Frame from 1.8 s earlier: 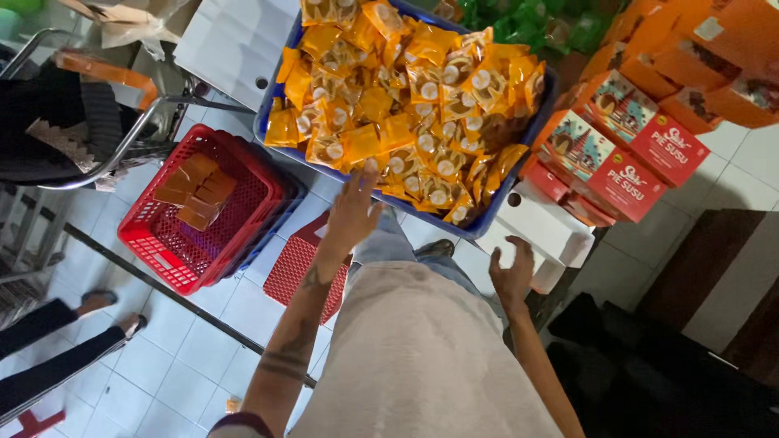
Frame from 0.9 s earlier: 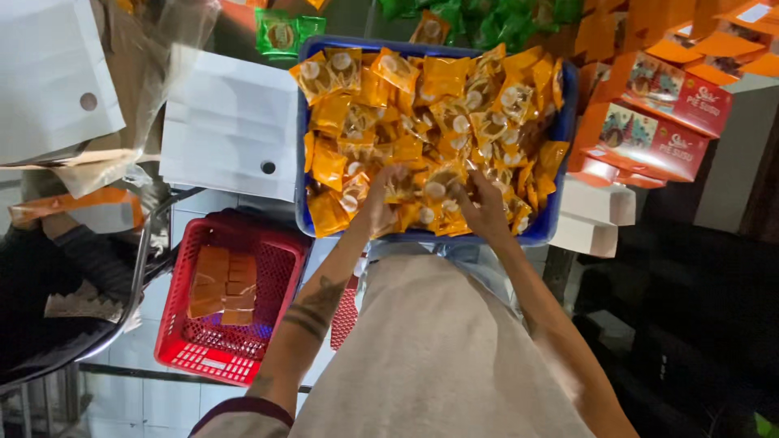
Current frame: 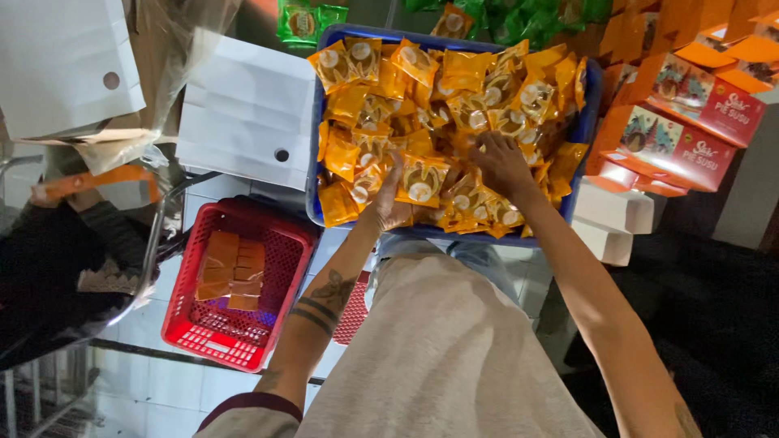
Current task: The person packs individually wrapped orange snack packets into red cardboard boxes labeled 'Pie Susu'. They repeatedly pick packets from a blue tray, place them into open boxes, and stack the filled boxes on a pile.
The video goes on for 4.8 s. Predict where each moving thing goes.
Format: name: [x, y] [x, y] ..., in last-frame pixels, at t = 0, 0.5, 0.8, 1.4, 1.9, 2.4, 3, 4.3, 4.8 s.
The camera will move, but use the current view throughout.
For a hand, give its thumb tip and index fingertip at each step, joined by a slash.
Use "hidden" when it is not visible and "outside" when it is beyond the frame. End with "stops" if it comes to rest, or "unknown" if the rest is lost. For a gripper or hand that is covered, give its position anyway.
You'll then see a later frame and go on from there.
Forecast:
bunch of orange snack packets: [420, 183] [508, 202] [546, 228] [587, 242] [571, 228] stops
bunch of orange snack packets: hidden hidden hidden hidden hidden hidden [443, 162] [615, 234] [644, 260]
left hand: [397, 156]/[439, 168] [490, 177]/[513, 179] [541, 234]/[559, 211] [603, 258]/[551, 239] [544, 256]/[546, 229] [479, 195]/[482, 179] [415, 138]/[419, 153] [610, 213]/[611, 206] [632, 257]/[648, 254]
right hand: [481, 165]/[477, 162] [560, 198]/[563, 205] [637, 232]/[617, 212] [596, 237]/[602, 242] [579, 228]/[590, 221] [503, 177]/[520, 170] [470, 131]/[479, 126] [622, 231]/[605, 226] [707, 259]/[711, 249]

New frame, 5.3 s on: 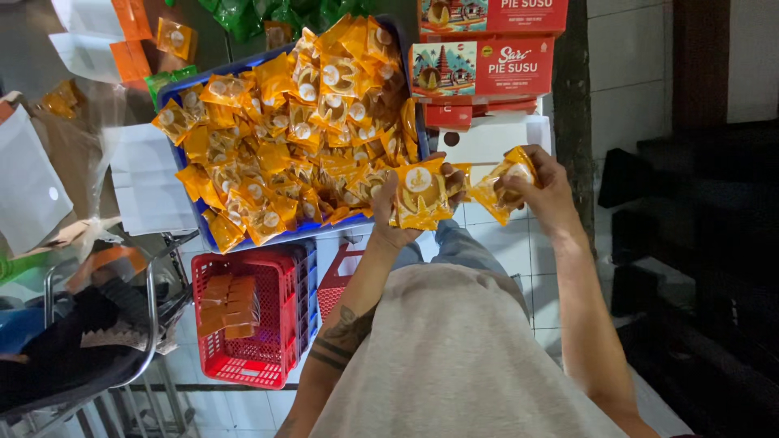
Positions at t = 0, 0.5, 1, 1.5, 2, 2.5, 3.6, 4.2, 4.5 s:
bunch of orange snack packets: [421, 195] [428, 199] [480, 190] [564, 251] [553, 224] [455, 223] [489, 185] stops
left hand: [391, 173]/[436, 156] [400, 176]/[455, 159] [455, 167]/[505, 142] [546, 274]/[735, 206] [539, 217]/[668, 158] [426, 196]/[428, 166] [459, 203]/[457, 203] [464, 213]/[460, 215] [486, 192]/[477, 187]
right hand: [502, 181]/[510, 161] [523, 160]/[517, 159] [546, 174]/[497, 148] [671, 210]/[610, 97] [622, 194]/[583, 116] [478, 203]/[474, 184] [491, 173]/[506, 166] [487, 185]/[511, 179] [490, 201]/[495, 212]

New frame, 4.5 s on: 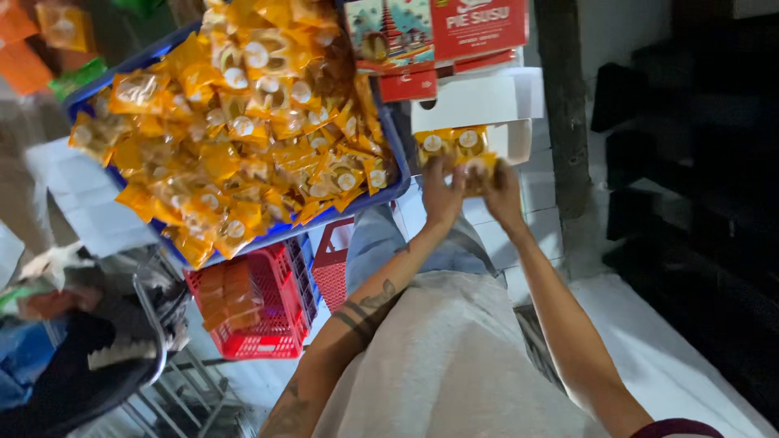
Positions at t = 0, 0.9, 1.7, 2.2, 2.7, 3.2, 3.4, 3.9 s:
bunch of orange snack packets: hidden hidden [189, 169] [179, 179] [217, 182] [256, 179] [292, 193] [433, 171]
left hand: [465, 163]/[454, 156] [320, 177]/[318, 162] [186, 180]/[185, 157] [187, 174]/[205, 153] [184, 179]/[207, 163] [199, 184]/[238, 172] [250, 195]/[275, 180] [300, 167]/[340, 161]
right hand: [470, 173]/[477, 183] [315, 135]/[308, 97] [210, 183]/[216, 183] [164, 179]/[164, 170] [256, 111]/[280, 103] [286, 183]/[306, 164] [293, 209]/[331, 160] [430, 185]/[451, 153]

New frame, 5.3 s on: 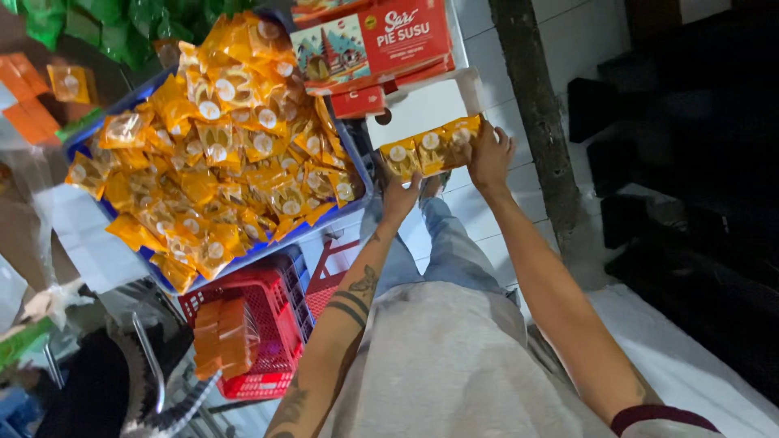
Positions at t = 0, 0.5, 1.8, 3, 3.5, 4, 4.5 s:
red Pie Susu box with white interior: [428, 131] [439, 131] [451, 154] outside [410, 2] [384, 10] [333, 23]
bunch of orange snack packets: [399, 158] [415, 161] hidden hidden hidden hidden hidden
left hand: [425, 168]/[378, 152] [396, 143]/[379, 146] [442, 176]/[442, 126] [305, 215]/[255, 205] [268, 224]/[222, 224] [106, 198]/[55, 182] outside
right hand: [461, 146]/[485, 119] [472, 148]/[492, 128] [494, 170]/[472, 127] [377, 64]/outside [376, 44]/outside [337, 49]/outside [289, 41]/outside

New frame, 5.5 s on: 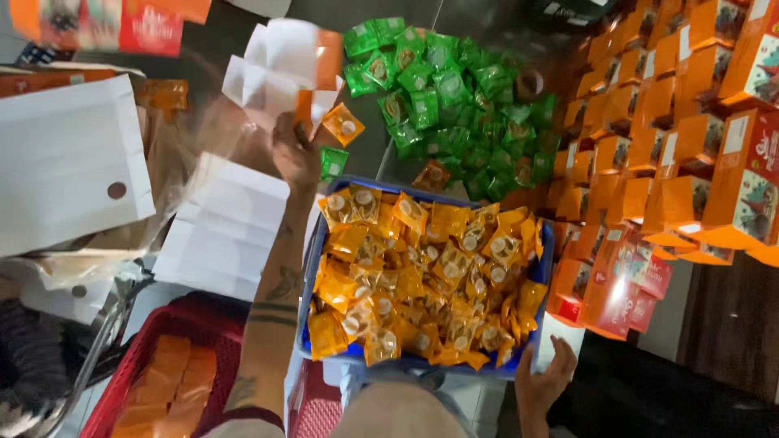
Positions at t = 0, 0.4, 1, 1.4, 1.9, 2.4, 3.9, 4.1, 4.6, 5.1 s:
red Pie Susu box with white interior: [292, 61] [573, 287] [589, 361] [574, 351] stops
bunch of orange snack packets: hidden hidden hidden hidden hidden hidden [519, 354] [566, 369] [570, 375] [551, 357]
left hand: [297, 127]/[307, 129] [479, 307]/[491, 313] [526, 409]/[525, 377] [496, 410]/[492, 377] [489, 389]/[478, 356] [423, 350]/[428, 319] [527, 343]/[554, 349] [570, 363]/[608, 371] [597, 364]/[582, 351] [571, 373]/[529, 366]
right hand: [536, 351]/[556, 342] [582, 362]/[644, 368] [554, 393]/[551, 388] [531, 381]/[528, 358] [478, 328]/[475, 320] [455, 329]/[454, 304] [638, 388]/[633, 393] [606, 397]/[612, 400] [594, 390]/[582, 370] [560, 358]/[567, 359]

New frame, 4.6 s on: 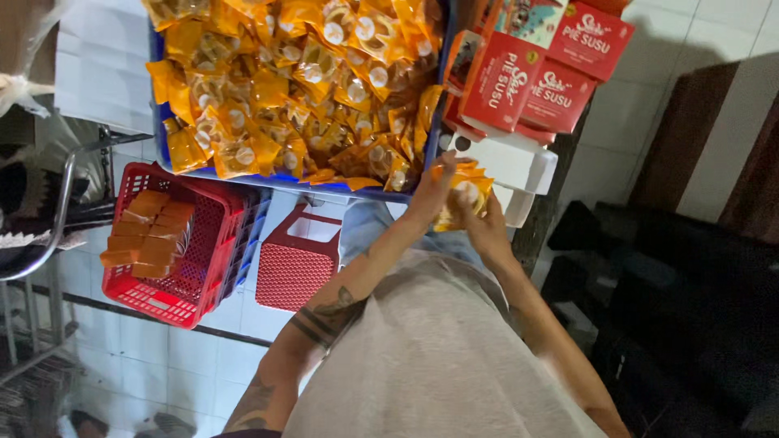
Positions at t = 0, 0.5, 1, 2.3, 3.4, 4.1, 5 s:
bunch of orange snack packets: [463, 195] [484, 194] [452, 184] stops
bunch of orange snack packets: hidden hidden hidden [310, 146] [418, 195] [487, 221] [479, 196]
left hand: [451, 159]/[461, 157] [482, 200]/[452, 203] [406, 178]/[409, 163] [313, 129]/[324, 138] [405, 176]/[450, 196] [477, 202]/[456, 194] [455, 224]/[443, 203]
right hand: [460, 197]/[467, 183] [476, 185]/[492, 190] [446, 180]/[449, 171] [343, 115]/[343, 113] [403, 238]/[446, 158] [492, 213]/[491, 214] [480, 211]/[497, 204]

